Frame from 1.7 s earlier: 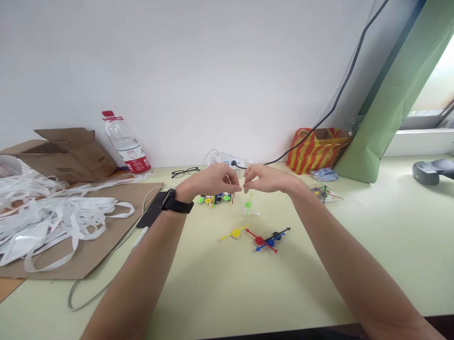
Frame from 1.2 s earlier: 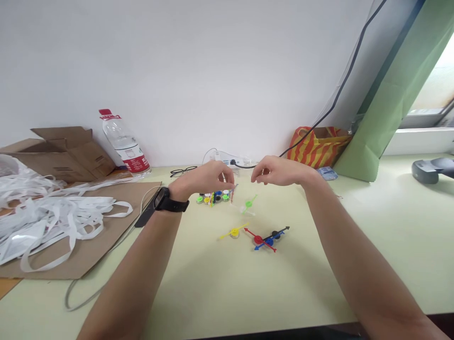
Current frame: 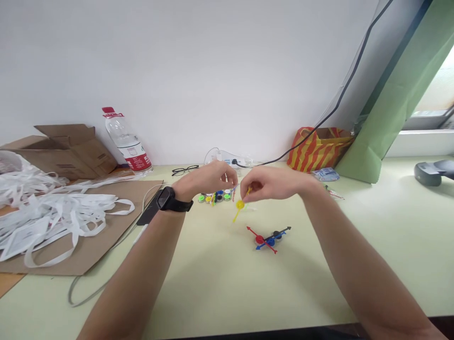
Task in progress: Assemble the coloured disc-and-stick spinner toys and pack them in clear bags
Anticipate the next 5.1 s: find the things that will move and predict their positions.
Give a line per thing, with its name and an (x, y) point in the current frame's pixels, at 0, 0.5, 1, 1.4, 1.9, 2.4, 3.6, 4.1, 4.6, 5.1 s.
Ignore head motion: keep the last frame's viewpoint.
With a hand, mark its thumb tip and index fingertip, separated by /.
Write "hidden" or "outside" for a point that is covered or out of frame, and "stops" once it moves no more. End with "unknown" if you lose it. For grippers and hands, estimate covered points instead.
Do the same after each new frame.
clear plastic bag: (243, 196) (245, 191) (246, 195) (246, 195) (245, 196) (251, 190) (244, 192) stops
yellow spinner toy: (240, 204) (250, 168) (241, 189) (242, 189) (242, 198) (249, 196) (244, 200) stops
red spinner toy: (260, 239) (260, 239) (260, 239) (260, 239) (260, 239) (260, 239) (260, 239) (260, 237) (252, 204) (260, 170)
left hand: (232, 186)/(235, 188) (233, 189)/(236, 189) (231, 187)/(235, 190) (231, 187)/(236, 191) (232, 187)/(232, 190) (228, 161)/(232, 150) (235, 186)/(235, 189) stops
right hand: (248, 201)/(248, 205) (260, 164)/(258, 172) (250, 182)/(242, 187) (250, 180)/(248, 189) (242, 180)/(251, 188) (255, 179)/(255, 180) (253, 179)/(255, 179) (258, 242)/(260, 235) (229, 196)/(242, 203) (266, 171)/(263, 176)

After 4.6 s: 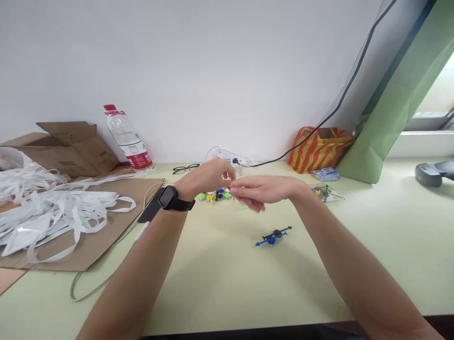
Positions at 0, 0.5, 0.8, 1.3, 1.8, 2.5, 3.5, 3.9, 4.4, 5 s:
red spinner toy: (254, 202) (262, 169) (256, 171) (254, 167) (252, 179) (252, 187) (247, 191) stops
blue spinner toy: (271, 240) (271, 240) (271, 240) (271, 240) (271, 240) (271, 240) (271, 240) (271, 240) (267, 239) (259, 211)
right hand: (231, 194)/(244, 201) (268, 170)/(264, 175) (264, 169)/(262, 175) (263, 161)/(254, 163) (261, 170)/(255, 178) (261, 175)/(257, 181) (264, 206)/(267, 207) (273, 259)/(264, 240) (261, 243)/(256, 235) (260, 210)/(260, 201)

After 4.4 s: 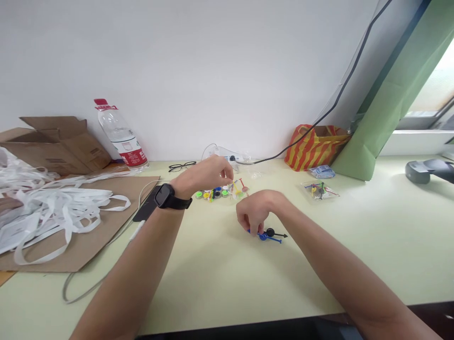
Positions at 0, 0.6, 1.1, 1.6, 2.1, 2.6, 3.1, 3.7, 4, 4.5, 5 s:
blue spinner toy: (263, 236) (256, 209) (267, 215) (267, 215) (267, 218) (266, 220) (266, 222) (268, 224) (272, 221) (271, 220) (266, 221)
right hand: (258, 240)/(253, 233) (256, 208)/(256, 199) (271, 216)/(270, 208) (256, 221)/(251, 217) (270, 229)/(259, 225) (261, 225)/(252, 223) (254, 233)/(254, 231) (267, 238)/(255, 232) (266, 222)/(261, 218) (271, 226)/(266, 218) (262, 228)/(259, 223)

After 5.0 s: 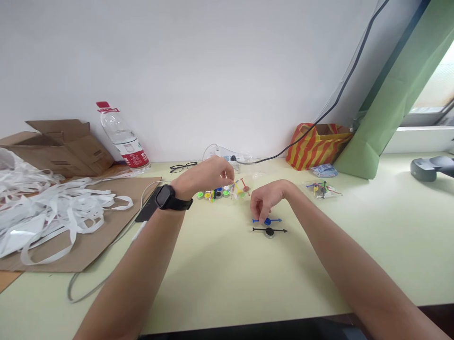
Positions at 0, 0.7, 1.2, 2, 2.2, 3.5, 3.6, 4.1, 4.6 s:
clear plastic bag: (242, 187) (242, 187) (242, 189) (244, 191) (244, 192) (248, 189) (248, 188) (256, 186) (251, 196)
green spinner toy: (241, 194) (241, 194) (242, 196) (244, 200) (244, 200) (253, 200) (253, 197) (256, 198) (251, 212)
yellow spinner toy: (239, 191) (239, 191) (240, 193) (242, 197) (242, 198) (249, 197) (250, 195) (254, 192) (247, 204)
red spinner toy: (246, 189) (246, 188) (245, 189) (251, 195) (250, 194) (256, 196) (256, 191) (263, 191) (257, 206)
blue spinner toy: (267, 221) (268, 221) (269, 200) (245, 172) (243, 178) (251, 194) (251, 190) (258, 185) (252, 201)
black spinner toy: (270, 231) (270, 231) (264, 205) (241, 171) (240, 175) (242, 195) (242, 191) (248, 184) (241, 199)
left hand: (232, 183)/(232, 185) (233, 182)/(232, 186) (233, 183)/(235, 186) (237, 186)/(238, 190) (235, 185)/(236, 189) (232, 167)/(235, 157) (234, 166)/(235, 155) (237, 165)/(236, 149) (237, 173)/(236, 156)
right hand: (264, 228)/(260, 223) (263, 238)/(254, 233) (259, 201)/(255, 196) (242, 167)/(247, 167) (238, 171)/(241, 171) (255, 179)/(255, 182) (254, 177)/(253, 180) (257, 170)/(260, 173) (251, 174)/(254, 178)

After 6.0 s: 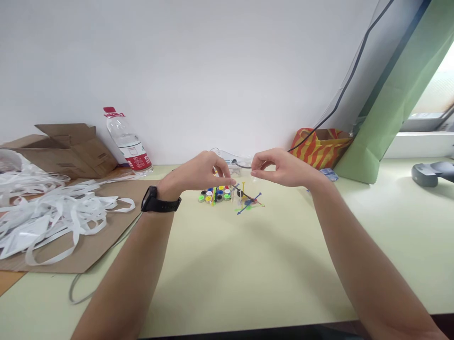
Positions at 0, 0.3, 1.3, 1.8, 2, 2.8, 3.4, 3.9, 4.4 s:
clear plastic bag: (246, 195) (245, 195) (255, 236) (253, 235) (253, 235) (255, 230) (260, 239) (260, 238) (253, 232)
green spinner toy: (248, 207) (247, 208) (253, 253) (251, 252) (251, 252) (253, 246) (258, 256) (259, 254) (253, 250)
yellow spinner toy: (245, 198) (243, 201) (250, 236) (248, 236) (248, 236) (250, 232) (253, 240) (254, 238) (249, 234)
red spinner toy: (252, 202) (250, 204) (263, 249) (261, 248) (261, 247) (262, 243) (267, 251) (268, 248) (262, 245)
blue spinner toy: (248, 202) (246, 205) (255, 243) (253, 243) (252, 243) (254, 238) (259, 247) (259, 245) (253, 241)
black spinner toy: (240, 193) (239, 195) (249, 227) (247, 227) (246, 227) (248, 223) (253, 230) (252, 228) (247, 225)
left hand: (235, 183)/(230, 185) (238, 185)/(236, 182) (248, 209)/(250, 210) (240, 206)/(242, 204) (240, 206)/(243, 206) (243, 204)/(243, 199) (248, 209)/(249, 210) (247, 211)/(247, 217) (245, 209)/(246, 208)
right hand: (254, 175)/(256, 177) (258, 184)/(255, 181) (263, 210)/(263, 212) (265, 207)/(256, 203) (267, 207)/(259, 206) (264, 207)/(261, 198) (257, 213)/(257, 218) (259, 211)/(260, 216) (262, 210)/(258, 211)

